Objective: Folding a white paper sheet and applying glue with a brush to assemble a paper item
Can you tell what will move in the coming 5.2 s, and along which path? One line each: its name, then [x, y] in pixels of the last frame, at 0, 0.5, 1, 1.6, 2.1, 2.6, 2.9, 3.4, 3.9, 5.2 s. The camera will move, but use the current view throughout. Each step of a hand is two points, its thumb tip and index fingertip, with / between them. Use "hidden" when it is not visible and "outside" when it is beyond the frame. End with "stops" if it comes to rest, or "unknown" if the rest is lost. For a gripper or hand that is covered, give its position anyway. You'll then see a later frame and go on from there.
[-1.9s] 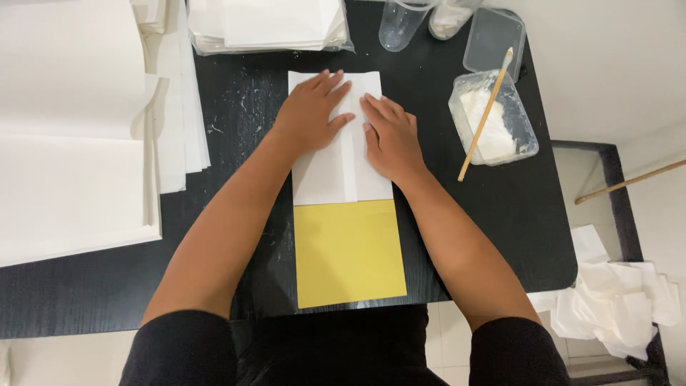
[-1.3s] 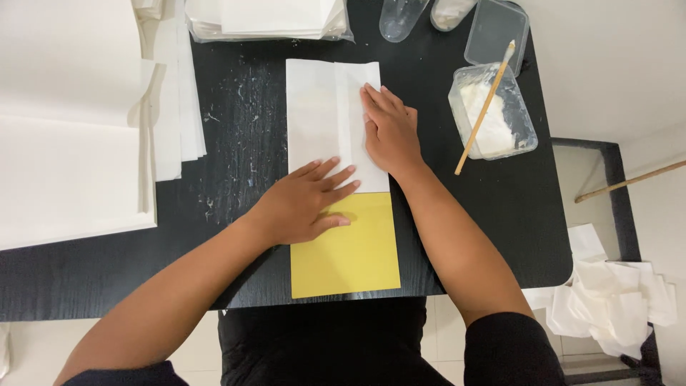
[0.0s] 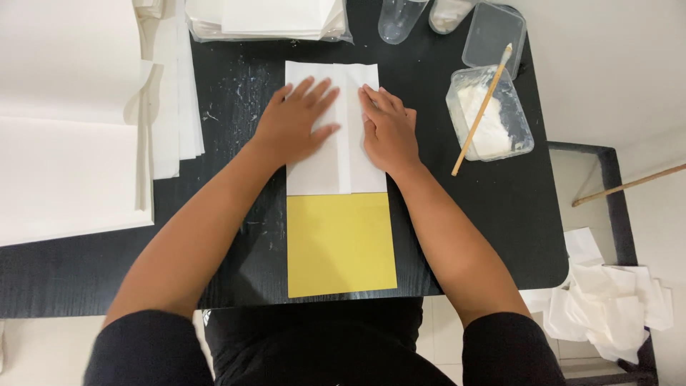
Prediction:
left hand: [336, 127]/[337, 93] [344, 174]/[354, 139] [312, 119]/[307, 102] [314, 105]/[302, 91] [312, 105]/[302, 89] [317, 108]/[321, 97] [307, 119]/[323, 109] [362, 96]/[343, 90] [371, 95]/[356, 73] [298, 81]/[322, 73]
right hand: [369, 117]/[358, 91] [368, 119]/[358, 92] [361, 113]/[363, 94] [359, 109]/[363, 95] [357, 109]/[363, 93] [357, 110]/[361, 100] [363, 119]/[349, 107] [366, 114]/[395, 70] [362, 113]/[391, 87] [361, 112]/[380, 81]

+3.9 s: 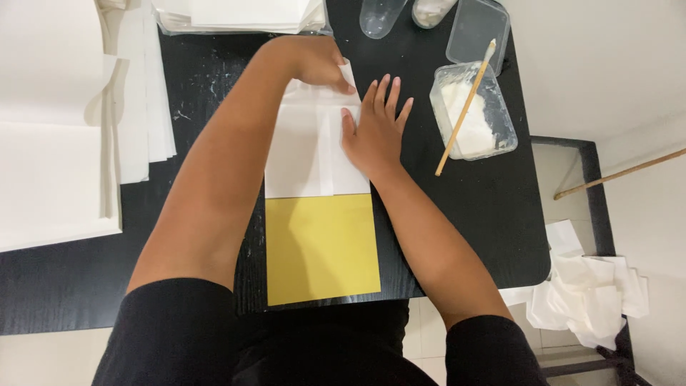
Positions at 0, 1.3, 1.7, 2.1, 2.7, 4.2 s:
left hand: [353, 93]/[338, 70] [277, 78]/[303, 69] [294, 103]/[289, 67] [319, 108]/[316, 71] [329, 120]/[308, 119] [347, 115]/[321, 110]
right hand: [346, 112]/[375, 84] [345, 110]/[363, 78] [346, 110]/[364, 79] [345, 109]/[364, 78] [351, 116]/[346, 84] [363, 123]/[364, 75]

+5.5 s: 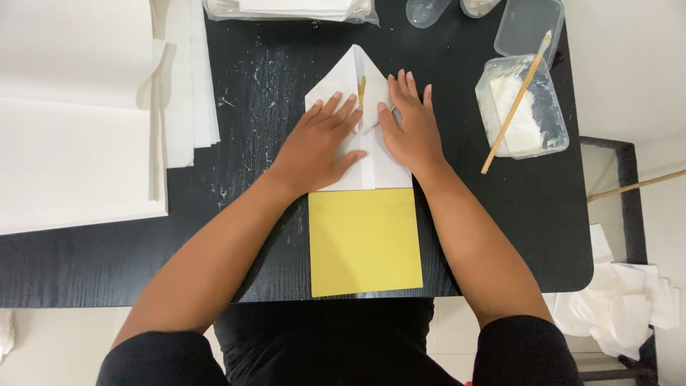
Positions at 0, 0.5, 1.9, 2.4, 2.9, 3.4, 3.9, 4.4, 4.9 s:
left hand: [366, 154]/[362, 109] [347, 133]/[349, 101] [350, 124]/[354, 122] [366, 145]/[356, 133] [374, 156]/[360, 103] [363, 133]/[362, 117] [355, 136]/[356, 115] [357, 121]/[357, 119] [361, 131]/[355, 108]
right hand: [380, 103]/[389, 76] [390, 105]/[390, 76] [391, 102]/[390, 76] [388, 100]/[391, 73] [385, 107]/[391, 74] [389, 102]/[393, 73] stops

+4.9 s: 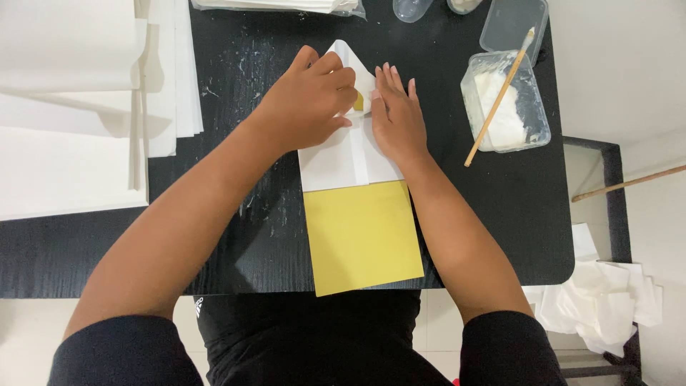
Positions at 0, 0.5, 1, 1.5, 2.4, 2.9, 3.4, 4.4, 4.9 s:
left hand: [346, 124]/[340, 100] [353, 104]/[342, 107] [357, 108]/[347, 124] [368, 127]/[350, 111] [355, 176]/[347, 122] [356, 106]/[356, 69] [360, 138]/[362, 55] [356, 144]/[364, 57] [359, 149]/[377, 66]
right hand: [378, 96]/[376, 69] [382, 89]/[378, 67] [380, 90]/[378, 68] [377, 93]/[376, 67] [352, 116]/[355, 78] [343, 133]/[355, 76] [362, 107]/[379, 65] [356, 112]/[375, 78] [359, 113]/[389, 78]

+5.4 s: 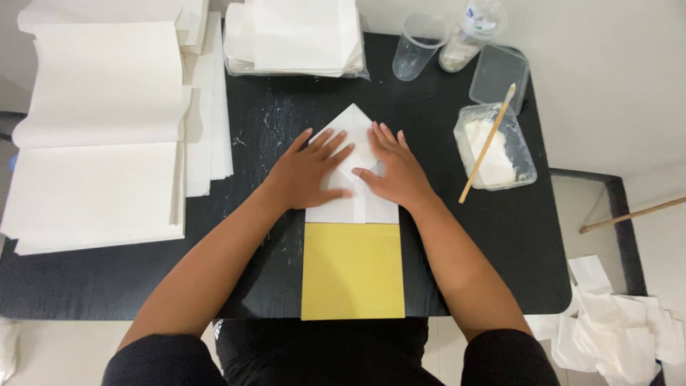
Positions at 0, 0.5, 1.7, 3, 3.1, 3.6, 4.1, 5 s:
left hand: [350, 197]/[352, 148] [371, 156]/[369, 109] [328, 170]/[340, 156] [349, 153]/[347, 147] [349, 152]/[346, 146] [360, 159]/[360, 156] [356, 151]/[361, 152] [360, 139]/[345, 121]
right hand: [355, 170]/[368, 131] [353, 173]/[368, 133] [364, 179]/[354, 163] [361, 144]/[362, 136] [372, 143]/[382, 132] [368, 152]/[380, 129] [369, 153]/[369, 134] [372, 144]/[381, 134]

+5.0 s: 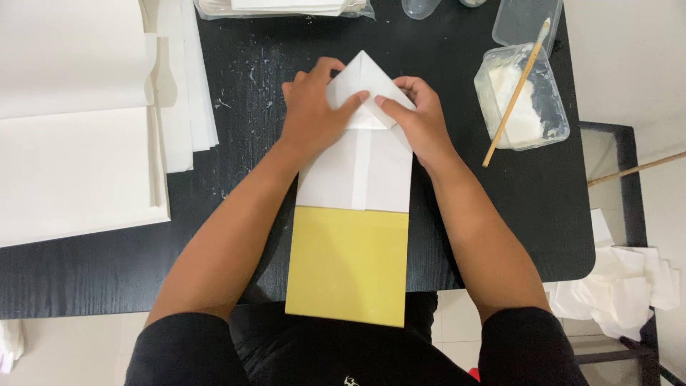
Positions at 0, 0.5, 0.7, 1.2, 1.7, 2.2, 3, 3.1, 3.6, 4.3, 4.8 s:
white paper sleeve folded around yellow card: [354, 193] [357, 183] [363, 181] [368, 181] [367, 182] [368, 200] [370, 206] [374, 199] stops
left hand: [365, 95]/[346, 73] [350, 114]/[338, 57] [352, 119]/[339, 55] [351, 118]/[340, 59] [353, 118]/[340, 57] [351, 93]/[351, 91] [348, 99]/[347, 92] [344, 99]/[345, 96] [340, 96]/[348, 103] [357, 99]/[370, 88] [358, 109]/[370, 105]
right hand: [379, 100]/[389, 88] [366, 120]/[392, 59] [378, 106]/[399, 56] [373, 112]/[400, 55] [384, 103]/[398, 53] [351, 119]/[376, 67] [350, 126]/[373, 68] [359, 119]/[385, 61] [355, 122]/[377, 66] [355, 116]/[378, 65] [366, 110]/[383, 64]

